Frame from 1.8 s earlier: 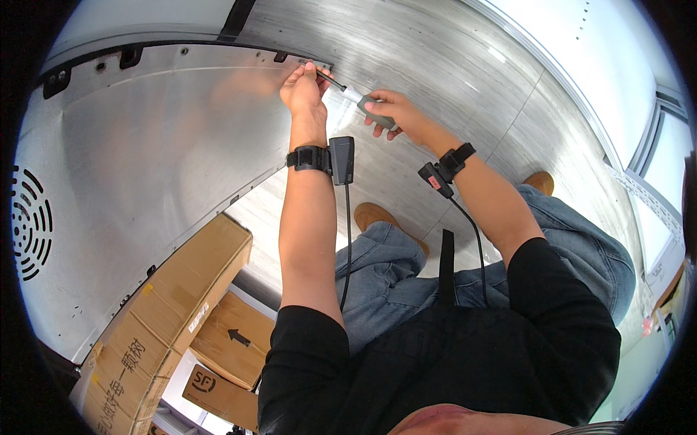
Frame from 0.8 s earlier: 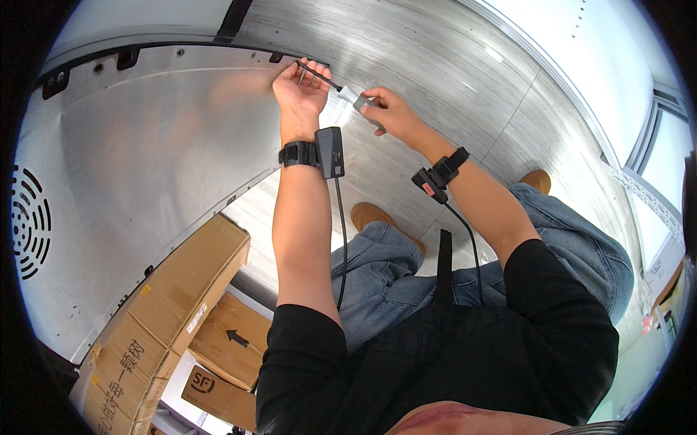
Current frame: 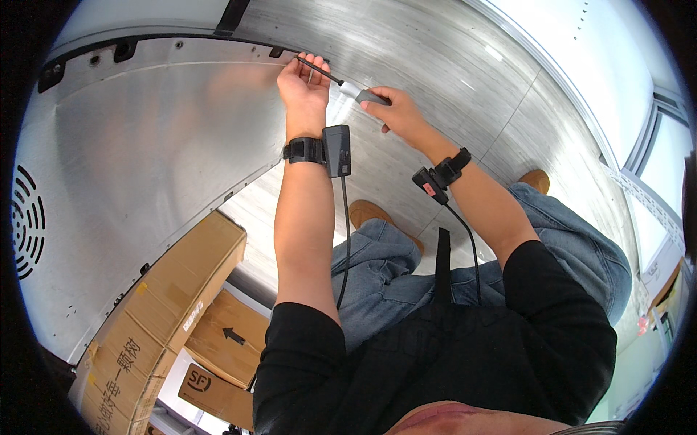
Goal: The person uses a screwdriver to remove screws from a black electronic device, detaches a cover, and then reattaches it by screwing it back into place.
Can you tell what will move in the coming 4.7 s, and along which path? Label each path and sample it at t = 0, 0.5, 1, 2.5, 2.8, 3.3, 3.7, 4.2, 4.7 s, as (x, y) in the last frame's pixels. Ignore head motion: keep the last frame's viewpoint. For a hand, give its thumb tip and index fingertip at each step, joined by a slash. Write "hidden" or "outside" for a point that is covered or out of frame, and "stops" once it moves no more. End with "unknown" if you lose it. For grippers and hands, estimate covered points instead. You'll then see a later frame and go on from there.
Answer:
gray and white screwdriver: (350, 89) (350, 89) (352, 88) (354, 86) (353, 84) (354, 81) (356, 85) (430, 61) (525, 98)
small dark screw: (296, 57) (298, 56) (297, 55) (300, 51) (300, 50) (306, 52) (308, 52) (380, 8) hidden
left hand: (294, 62)/(304, 55) (294, 60)/(305, 57) (294, 60)/(305, 53) (298, 56)/(308, 49) (298, 57)/(310, 48) (301, 50)/(310, 50) (304, 53)/(316, 48) (376, 9)/(383, 6) (522, 11)/(516, 7)
right hand: (363, 103)/(365, 97) (361, 105)/(366, 95) (367, 103)/(367, 89) (366, 100)/(363, 92) (367, 99)/(363, 91) (366, 97)/(365, 80) (369, 104)/(364, 89) (443, 81)/(434, 66) (526, 117)/(523, 101)

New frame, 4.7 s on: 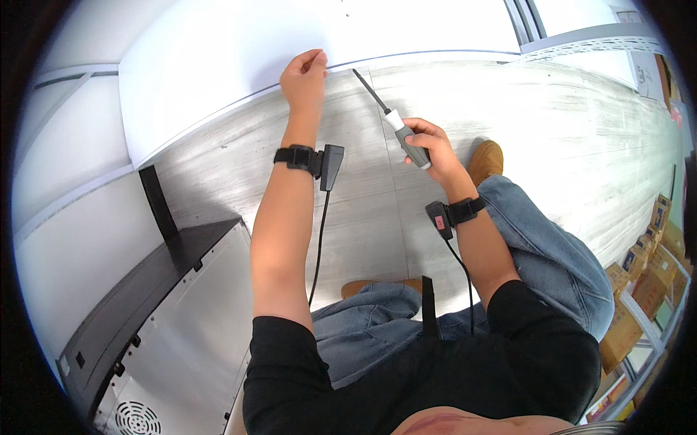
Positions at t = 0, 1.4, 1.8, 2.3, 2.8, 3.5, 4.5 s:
gray and white screwdriver: (394, 120) (315, 196) (295, 217) stops
left hand: (322, 55)/(320, 53) (272, 187)/(278, 178) (262, 218)/(264, 211) (263, 218)/(263, 212) (261, 217)/(264, 211) (265, 208)/(264, 212) (264, 209)/(265, 209)
right hand: (407, 137)/(397, 123) (325, 204)/(322, 196) (309, 219)/(311, 215) (308, 215)/(309, 215) (310, 211)/(310, 216) (320, 220)/(310, 203) (309, 224)/(314, 211)

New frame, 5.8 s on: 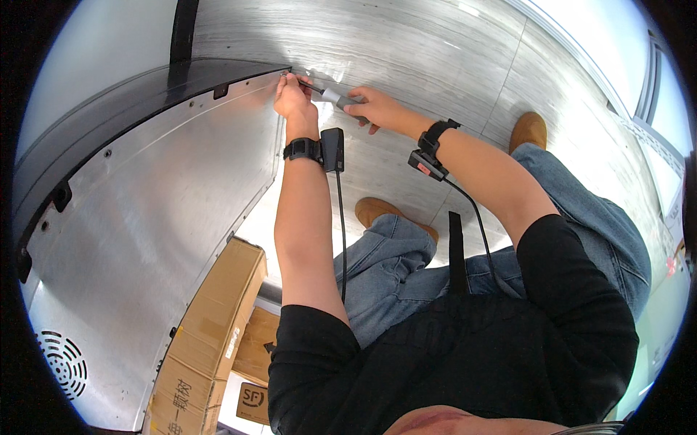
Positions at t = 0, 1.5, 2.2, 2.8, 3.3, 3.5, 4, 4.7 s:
gray and white screwdriver: (331, 96) (375, 71) (517, 63) (522, 66) (519, 61) (512, 52) (354, 172) (232, 381)
small silver screw: (290, 72) (326, 37) outside outside outside outside outside hidden
left hand: (291, 74)/(291, 71) (314, 37)/(323, 32) outside outside outside outside (237, 168)/(238, 138) (156, 355)/(150, 343)
right hand: (346, 108)/(348, 101) (390, 94)/(387, 85) (526, 90)/(511, 74) (526, 90)/(518, 78) (522, 87)/(514, 75) (517, 79)/(509, 69) (397, 190)/(376, 184) (278, 419)/(245, 379)

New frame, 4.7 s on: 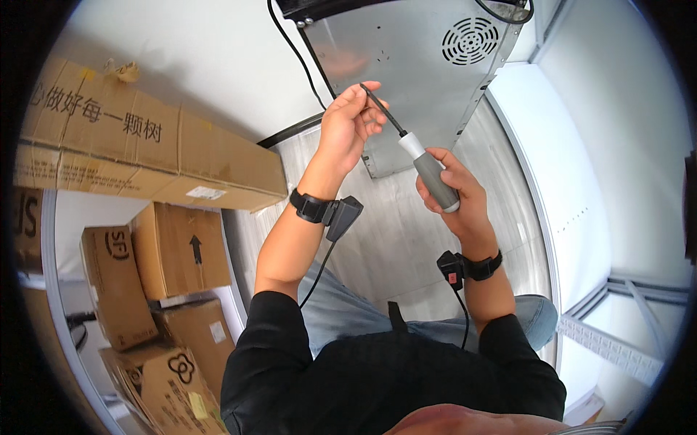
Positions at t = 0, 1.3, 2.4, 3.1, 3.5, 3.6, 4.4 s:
gray and white screwdriver: (411, 145) (375, 125) (372, 131) (375, 132) (376, 133) (376, 132) (388, 146)
small silver screw: hidden (343, 55) (346, 52) (347, 52) (348, 53) (348, 52) (357, 70)
left hand: (358, 88)/(378, 86) (341, 59)/(368, 58) (362, 66)/(369, 67) (364, 67)/(371, 66) (365, 66)/(373, 67) (365, 66)/(373, 66) (355, 66)/(370, 65)
right hand: (445, 168)/(422, 152) (391, 171)/(390, 143) (361, 170)/(382, 140) (374, 165)/(378, 143) (375, 162)/(381, 146) (370, 165)/(378, 147) (399, 172)/(394, 154)

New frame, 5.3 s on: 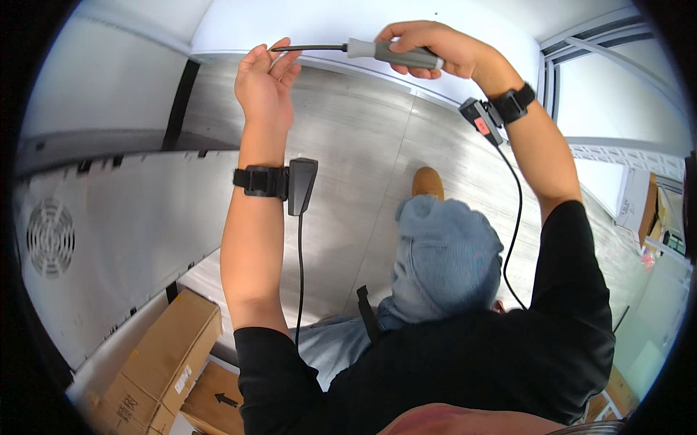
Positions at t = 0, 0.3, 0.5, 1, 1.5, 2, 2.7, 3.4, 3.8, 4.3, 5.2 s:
gray and white screwdriver: (362, 48) (421, 37) (432, 38) (435, 38) (394, 34) (242, 243) (202, 413) (195, 418) (185, 419) (183, 419) (197, 389)
small silver screw: (270, 50) (330, 21) (352, 13) (384, 4) (529, 5) stops
small silver screw: hidden hidden hidden hidden hidden hidden hidden (103, 372) (103, 372) (101, 372) (95, 339)
left hand: (261, 51)/(267, 47) (328, 25)/(328, 24) (361, 23)/(356, 23) (375, 17)/(371, 13) (332, 31)/(339, 32) (161, 291)/(166, 262) (124, 387)/(112, 362) (119, 379)/(102, 353) (113, 378)/(101, 354) (112, 379)/(106, 355) (119, 364)/(117, 343)
right hand: (394, 45)/(378, 48) (441, 44)/(429, 45) (449, 47)/(438, 48) (451, 47)/(441, 49) (416, 41)/(406, 43) (286, 235)/(267, 231) outside/(218, 416) outside/(216, 427) outside/(206, 431) outside/(209, 426) (245, 420)/(207, 381)

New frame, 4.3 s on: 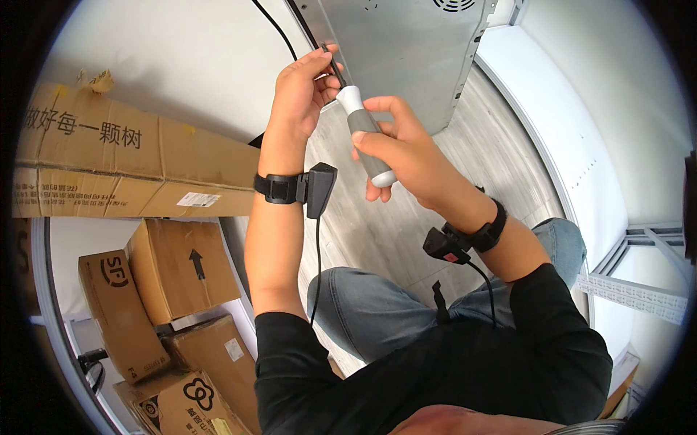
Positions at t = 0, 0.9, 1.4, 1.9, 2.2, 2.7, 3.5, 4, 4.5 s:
gray and white screwdriver: (351, 101) (354, 116) (355, 115) (356, 116) (364, 114) (364, 116) (480, 94) (582, 146) (584, 168)
small silver screw: (323, 45) (325, 43) (327, 42) (327, 42) (331, 42) (331, 43) (403, 28) (558, 100) hidden
left hand: (327, 52)/(337, 49) (346, 57)/(343, 58) (343, 53)/(343, 57) (341, 53)/(344, 56) (344, 51)/(344, 60) (337, 54)/(345, 53) (415, 24)/(427, 24) (564, 99)/(564, 101) (559, 121)/(558, 122)
right hand: (361, 140)/(370, 115) (352, 160)/(354, 125) (357, 172)/(354, 140) (370, 166)/(354, 143) (365, 170)/(361, 148) (382, 157)/(366, 136) (510, 114)/(484, 117) (593, 153)/(581, 156) (589, 178)/(579, 176)

